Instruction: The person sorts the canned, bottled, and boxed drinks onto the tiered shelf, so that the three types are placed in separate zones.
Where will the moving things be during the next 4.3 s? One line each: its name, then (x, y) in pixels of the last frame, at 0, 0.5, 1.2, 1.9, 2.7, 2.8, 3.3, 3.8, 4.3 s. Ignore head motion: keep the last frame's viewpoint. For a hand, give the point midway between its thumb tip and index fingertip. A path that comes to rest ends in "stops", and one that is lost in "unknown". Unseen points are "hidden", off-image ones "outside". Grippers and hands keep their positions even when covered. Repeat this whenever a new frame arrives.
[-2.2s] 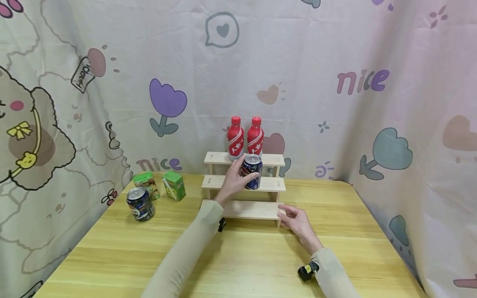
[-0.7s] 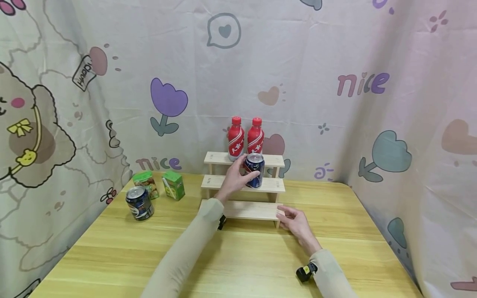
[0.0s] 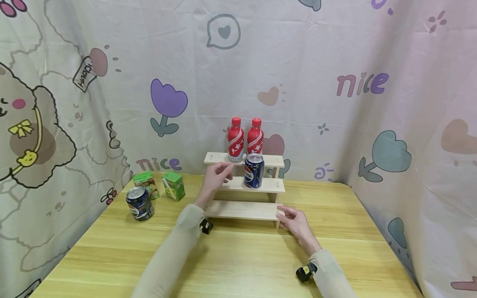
left hand: (228, 167) (211, 176) (179, 178) (144, 176) (127, 185) (129, 186) (136, 196) (133, 194) (138, 198)

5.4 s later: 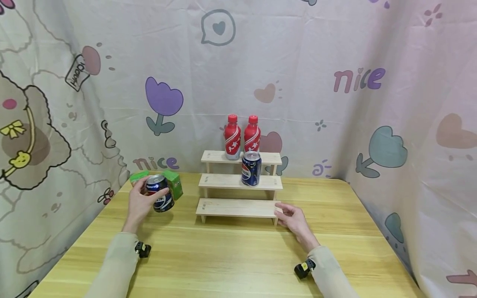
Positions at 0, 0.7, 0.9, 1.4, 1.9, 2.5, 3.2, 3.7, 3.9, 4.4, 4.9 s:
blue Pepsi can: (160, 194) (172, 184) (175, 183) (180, 182) (188, 180) (201, 176) (212, 172) (223, 170) (225, 170) (228, 169) (230, 169)
left hand: (152, 183) (164, 175) (167, 174) (171, 172) (180, 170) (194, 168) (207, 165) (219, 163) (221, 163) (225, 160) (226, 160)

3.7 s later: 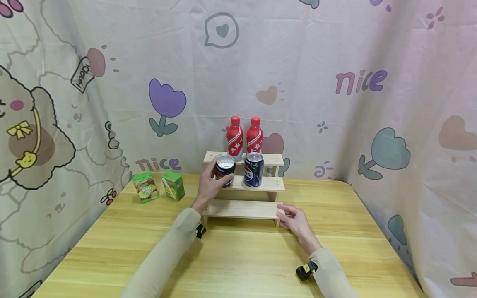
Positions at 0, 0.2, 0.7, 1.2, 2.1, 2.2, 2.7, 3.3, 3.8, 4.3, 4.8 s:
left hand: (221, 164) (224, 164) (227, 161) (229, 161) (229, 161) (227, 161) (208, 164) (182, 168) (164, 177) (164, 176) (168, 177)

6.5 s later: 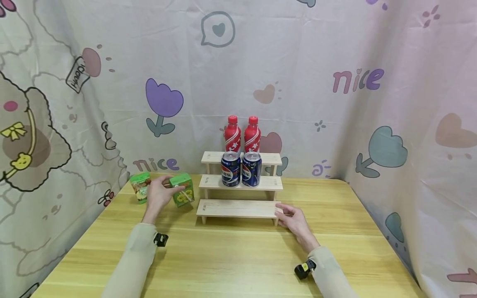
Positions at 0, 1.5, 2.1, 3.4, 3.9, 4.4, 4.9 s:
green juice box with straw: (183, 190) (202, 191) (212, 191) (239, 197) (247, 199) (251, 198) (251, 197)
left hand: (171, 182) (192, 183) (204, 185) (231, 193) (241, 193) (245, 190) (245, 189)

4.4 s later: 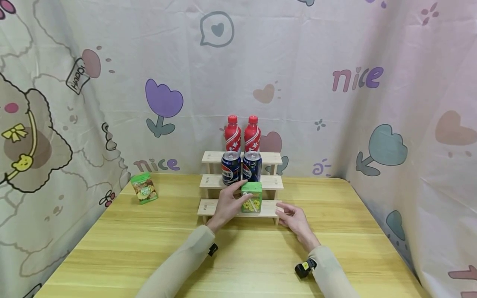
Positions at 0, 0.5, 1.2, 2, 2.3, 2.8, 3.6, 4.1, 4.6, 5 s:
left hand: (245, 189) (246, 189) (246, 187) (246, 187) (239, 185) (222, 184) (186, 188) (166, 184) (137, 181) (127, 181)

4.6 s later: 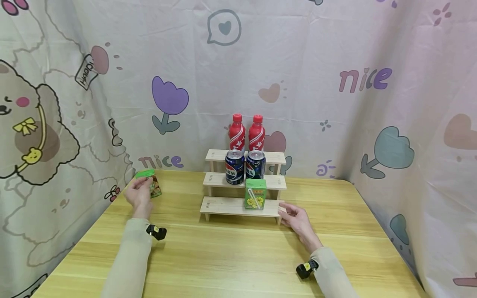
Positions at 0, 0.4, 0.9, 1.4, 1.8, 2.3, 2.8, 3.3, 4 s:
green and brown juice box: (151, 184) (151, 184) (149, 184) (151, 185) (155, 186) (162, 180) (173, 179) (182, 179) (190, 183)
left hand: (141, 178) (132, 177) (134, 178) (136, 178) (142, 179) (149, 175) (160, 172) (170, 172) (177, 175)

